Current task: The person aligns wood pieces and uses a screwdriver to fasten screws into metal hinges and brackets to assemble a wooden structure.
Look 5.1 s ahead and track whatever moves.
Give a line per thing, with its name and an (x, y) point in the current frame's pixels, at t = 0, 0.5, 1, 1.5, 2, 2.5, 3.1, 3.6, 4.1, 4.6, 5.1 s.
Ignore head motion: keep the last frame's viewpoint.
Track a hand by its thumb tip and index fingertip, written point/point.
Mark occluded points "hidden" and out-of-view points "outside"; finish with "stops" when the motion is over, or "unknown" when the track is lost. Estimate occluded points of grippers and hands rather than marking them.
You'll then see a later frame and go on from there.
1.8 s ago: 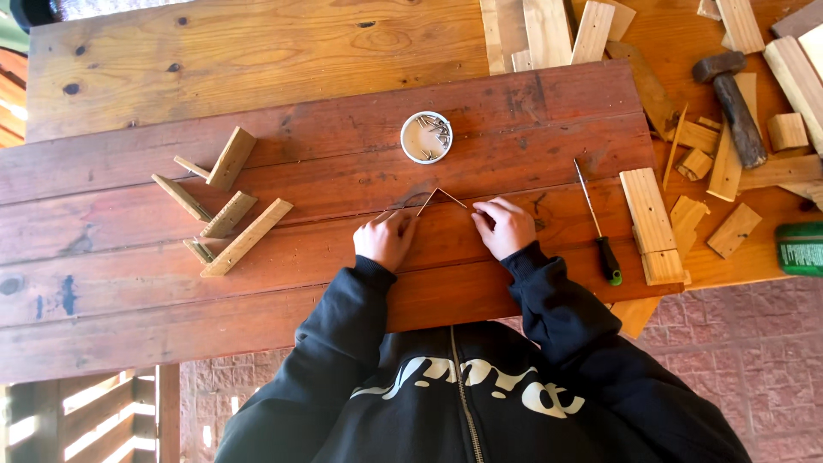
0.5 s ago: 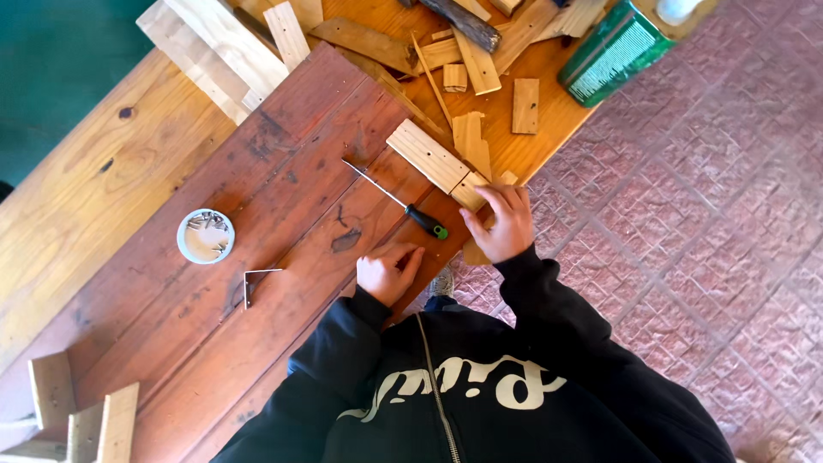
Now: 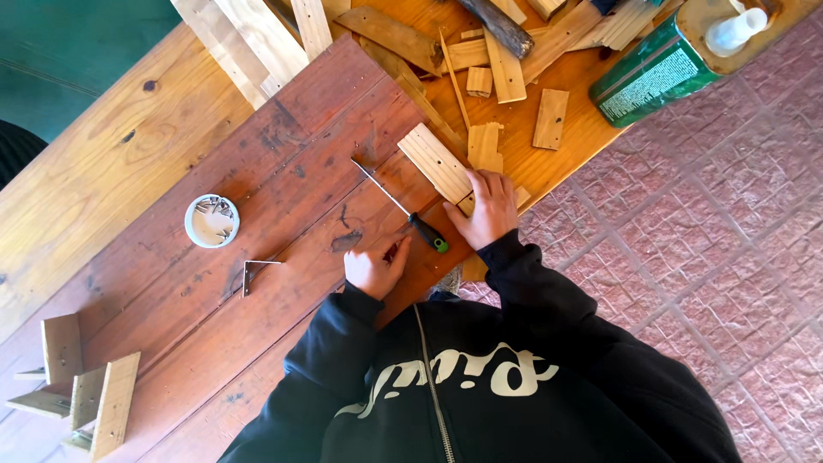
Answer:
metal L-shaped bracket: (248, 264) (248, 264) (248, 264) (248, 264) (249, 262) (274, 304) (275, 298) (281, 298) stops
rectangular pine block with drilled hole: (436, 163) (373, 187) (266, 307) (284, 305) (288, 302) (288, 302) (285, 297) (288, 296) stops
left hand: (411, 239)/(406, 240) (361, 251)/(358, 251) (234, 350)/(231, 352) (255, 341)/(217, 326) (267, 338)/(237, 320) (258, 331)/(229, 314) (254, 323)/(246, 314) (256, 325)/(248, 316) (261, 322)/(252, 314) (263, 321)/(250, 312) (265, 327)/(246, 314)
right hand: (449, 207)/(469, 172) (402, 222)/(411, 195) (290, 320)/(269, 289) (304, 301)/(277, 287) (274, 270)/(262, 262) (283, 287)/(276, 287) (291, 292)/(284, 284) (301, 291)/(289, 283) (298, 292)/(289, 285) (296, 292)/(288, 285) (293, 296)/(283, 289)

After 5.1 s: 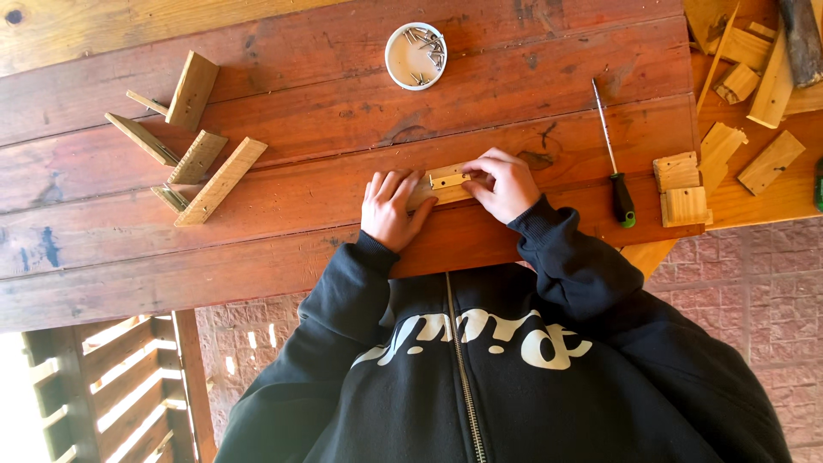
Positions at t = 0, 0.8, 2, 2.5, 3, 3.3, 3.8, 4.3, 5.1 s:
metal L-shaped bracket: (444, 181) (431, 182) (422, 188) (423, 189) (423, 188) (423, 189) (423, 188) (432, 186) (451, 181)
left hand: (430, 198)/(422, 174) (426, 210)/(399, 164) (422, 197)/(411, 185) (421, 197)/(410, 185) (423, 199)/(409, 185) (422, 199)/(409, 185) (422, 198)/(409, 186) (419, 198)/(417, 186) (440, 192)/(438, 178)
right hand: (463, 184)/(461, 171) (460, 179)/(459, 175) (448, 187)/(448, 180) (449, 186)/(448, 181) (450, 186)/(448, 180) (450, 187)/(448, 181) (452, 186)/(449, 180) (455, 185)/(452, 180) (468, 186)/(462, 174)

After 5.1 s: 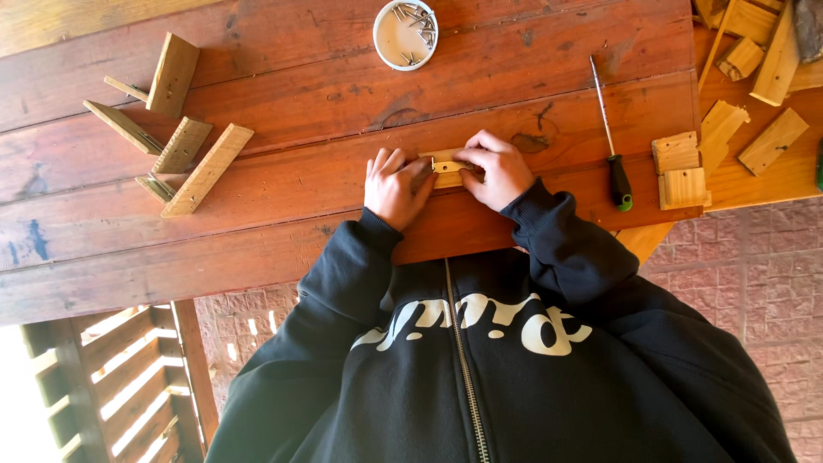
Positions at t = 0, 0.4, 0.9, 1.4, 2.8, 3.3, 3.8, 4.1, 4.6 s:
small metal screw: hidden hidden hidden hidden (422, 48) (446, 160) stops
left hand: (432, 178)/(430, 163) (432, 176)/(430, 162) (434, 176)/(430, 160) (399, 156)/(377, 121) (390, 111)/(382, 100) (403, 159)/(403, 153) (430, 187)/(415, 148) stops
right hand: (461, 171)/(454, 159) (460, 169)/(454, 158) (461, 170)/(455, 159) (466, 135)/(459, 119) (427, 52)/(429, 50) (453, 160)/(450, 157) (451, 167)/(448, 159) stops

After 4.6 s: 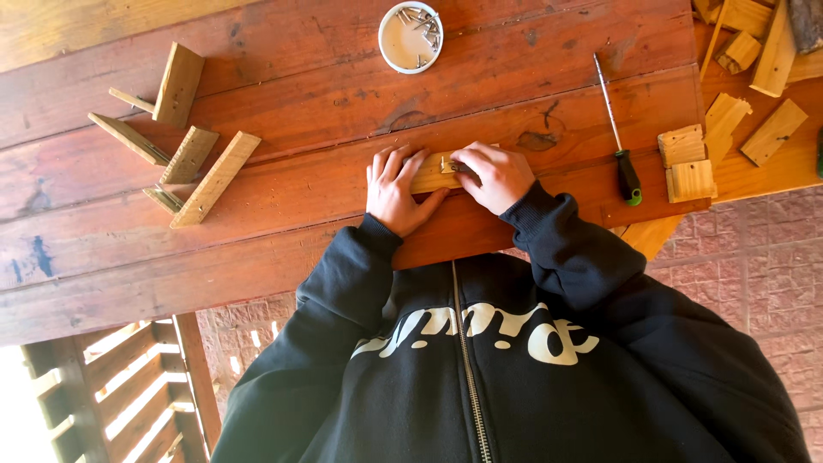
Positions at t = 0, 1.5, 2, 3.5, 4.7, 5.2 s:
rectangular pine block with drilled hole: (440, 171) (449, 168) (449, 168) (453, 168) (458, 174) (454, 168)
small metal screw: (454, 165) (451, 169) (451, 169) (451, 169) (456, 186) (448, 183)
screwdriver with black and green handle: (619, 147) (583, 143) (540, 173) (539, 204) (531, 223) (532, 237)
left hand: (446, 192)/(430, 153) (588, 198)/(589, 181) (456, 199)/(423, 170) (465, 190)/(443, 152) (457, 192)/(442, 183) (449, 187)/(438, 179)
right hand: (458, 174)/(456, 160) (600, 160)/(611, 141) (564, 183)/(560, 173) (562, 215)/(551, 211) (561, 235)/(542, 228) (551, 249)/(544, 240)

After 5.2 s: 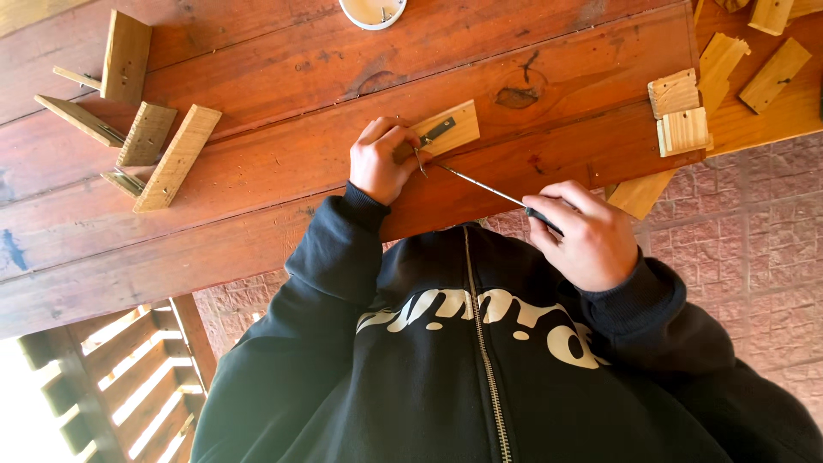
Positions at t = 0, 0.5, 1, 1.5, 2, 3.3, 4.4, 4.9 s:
metal L-shaped bracket: (428, 138) (418, 116) (418, 114) (418, 112) stops
rectangular pine block with drilled hole: (435, 134) (426, 110) (425, 108) (425, 105) (425, 103) stops
small metal screw: (428, 150) (422, 124) (422, 125) (419, 125) stops
screwdriver with black and green handle: (519, 203) (509, 182) (509, 183) (502, 194) (502, 190) (498, 191) (490, 188) (490, 189)
left hand: (429, 154)/(416, 146) (420, 127)/(405, 124) (421, 127)/(406, 124) (421, 126)/(405, 123) (420, 125)/(404, 122) (419, 123)/(406, 123) (415, 118)/(404, 119) (413, 117)/(404, 119)
right hand: (537, 213)/(529, 204) (521, 192)/(516, 180) (522, 196)/(516, 182) (511, 203)/(510, 192) (510, 199)/(510, 188) (501, 203)/(505, 188) (502, 192)/(497, 182) (492, 204)/(499, 188)

